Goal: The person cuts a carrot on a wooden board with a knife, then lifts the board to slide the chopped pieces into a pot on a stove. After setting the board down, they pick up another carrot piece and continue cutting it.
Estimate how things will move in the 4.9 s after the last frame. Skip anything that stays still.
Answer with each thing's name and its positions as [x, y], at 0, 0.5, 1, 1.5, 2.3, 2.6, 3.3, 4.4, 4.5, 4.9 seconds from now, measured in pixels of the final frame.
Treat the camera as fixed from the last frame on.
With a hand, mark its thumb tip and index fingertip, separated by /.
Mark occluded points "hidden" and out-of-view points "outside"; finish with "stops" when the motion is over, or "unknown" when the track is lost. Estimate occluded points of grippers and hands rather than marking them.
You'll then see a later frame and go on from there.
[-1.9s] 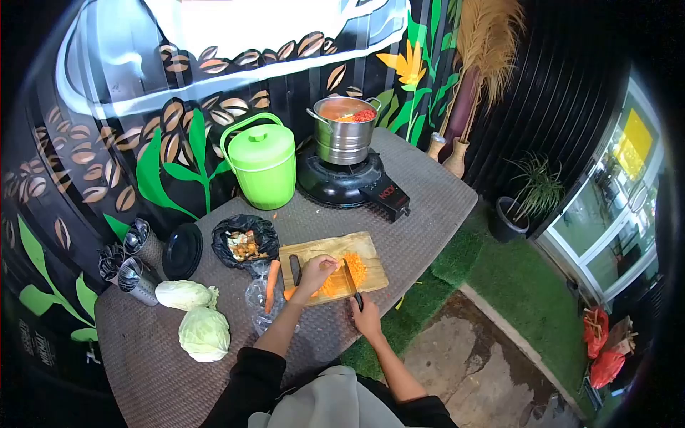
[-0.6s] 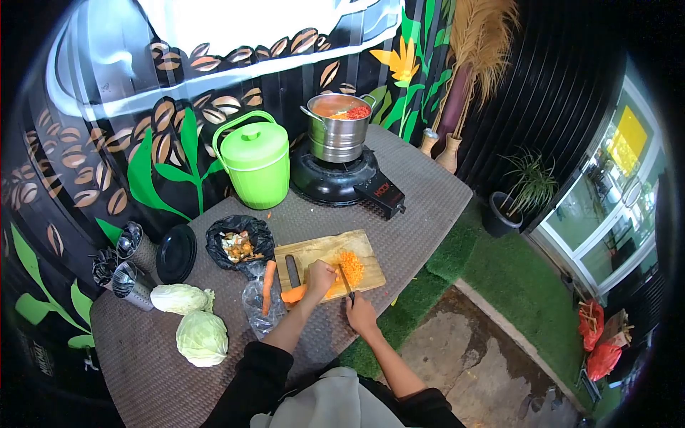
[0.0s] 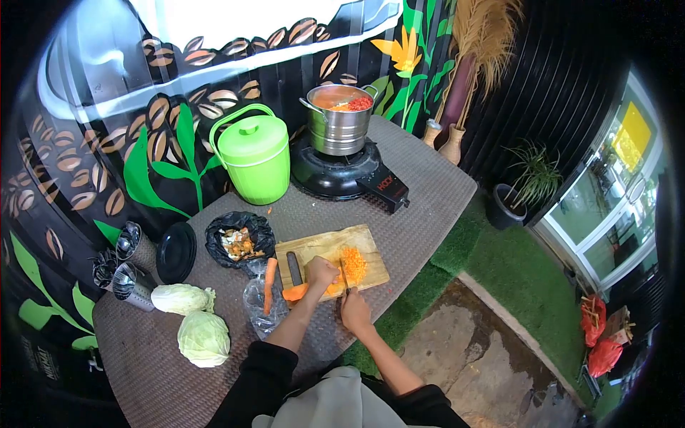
left hand: [337, 270]/[334, 273] [337, 271]/[333, 270] [336, 272]/[332, 271] [332, 269]/[333, 272] [341, 279]/[334, 270] [351, 277]/[338, 269] [336, 272]/[340, 270] stops
right hand: [344, 294]/[352, 295] [343, 292]/[351, 294] [343, 284]/[350, 285] [342, 287]/[349, 285] [354, 286]/[362, 286] [355, 285]/[364, 285] [356, 288]/[365, 287] [344, 289]/[353, 292] stops

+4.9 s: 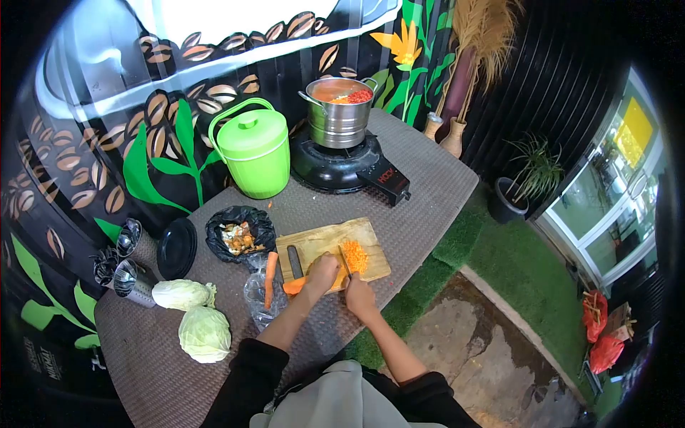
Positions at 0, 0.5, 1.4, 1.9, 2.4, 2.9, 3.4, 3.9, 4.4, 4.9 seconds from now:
left hand: [336, 269]/[337, 268] [335, 264]/[335, 262] [333, 267]/[332, 263] [334, 266]/[332, 266] [330, 265]/[329, 266] [333, 265]/[333, 267] [335, 267]/[334, 267] [330, 258]/[326, 256] [333, 260]/[331, 257] [333, 264]/[335, 261]

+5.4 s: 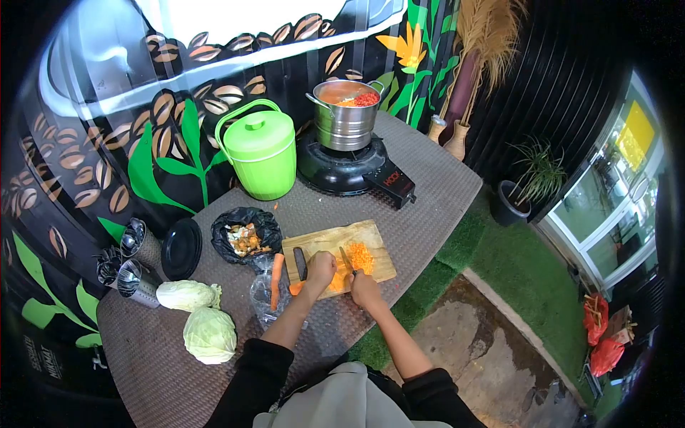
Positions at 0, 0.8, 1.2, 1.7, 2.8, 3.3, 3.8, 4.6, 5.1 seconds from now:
left hand: [333, 266]/[334, 266] [334, 264]/[334, 265] [338, 265]/[337, 264] [338, 266]/[336, 264] [337, 265]/[336, 256] [338, 265]/[335, 261] [324, 251]/[326, 248] [341, 260]/[338, 256] [339, 263]/[338, 261]

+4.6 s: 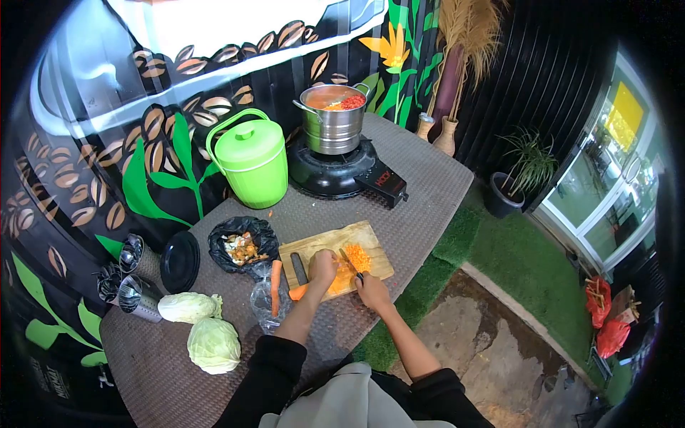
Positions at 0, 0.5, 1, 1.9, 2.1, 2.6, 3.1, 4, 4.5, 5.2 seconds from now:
carrot slices: [340, 265] [339, 267] [339, 269] [335, 271] [331, 268] [326, 274] [331, 275] [348, 268] [346, 271] [343, 271]
left hand: [338, 262]/[335, 259] [337, 265]/[335, 263] [335, 264]/[335, 263] [332, 263]/[334, 264] [326, 264]/[330, 262] [331, 277]/[325, 272] [329, 279]/[326, 277] [345, 274]/[343, 271] stops

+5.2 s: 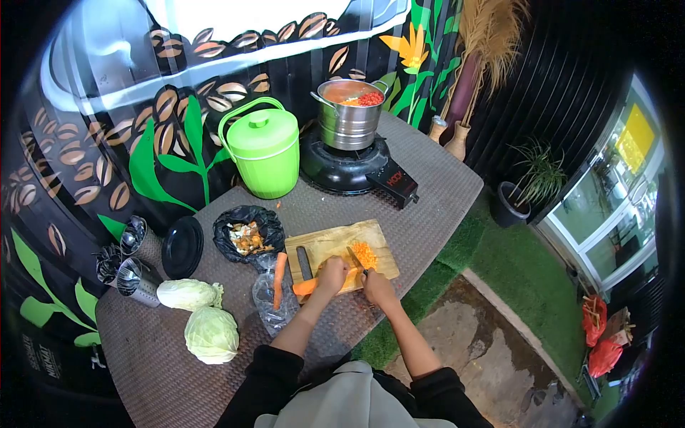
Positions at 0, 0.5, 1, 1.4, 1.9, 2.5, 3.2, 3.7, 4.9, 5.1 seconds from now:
right hand: [361, 276]/[370, 277] [358, 280]/[366, 282] [358, 276]/[367, 278] [358, 275]/[366, 277] [353, 278]/[362, 282] [353, 276]/[362, 278] [354, 277]/[363, 279] [351, 280]/[360, 282] stops

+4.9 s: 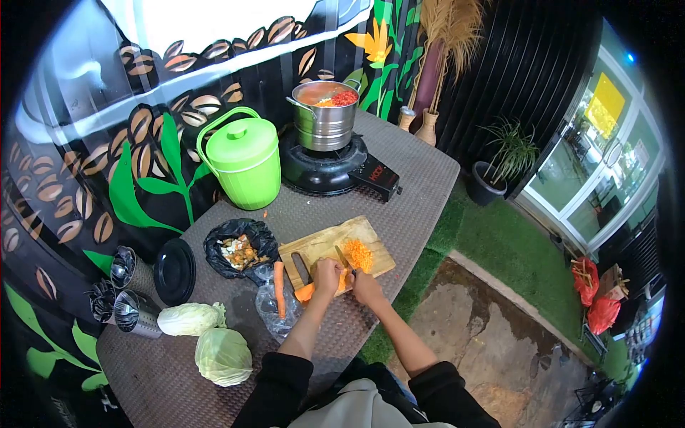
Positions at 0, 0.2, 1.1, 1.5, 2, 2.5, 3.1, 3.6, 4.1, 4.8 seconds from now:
black-handled kitchen knife: [346, 263] [344, 266] [345, 265] [345, 263] [350, 273] [356, 270] [355, 274] [361, 271] [356, 273] [352, 271]
left hand: [337, 269]/[341, 269] [339, 268]/[339, 268] [340, 268]/[339, 268] [341, 267]/[339, 267] [337, 260]/[336, 258] [314, 262]/[320, 261] [323, 265]/[323, 264] [347, 268]/[344, 267] stops

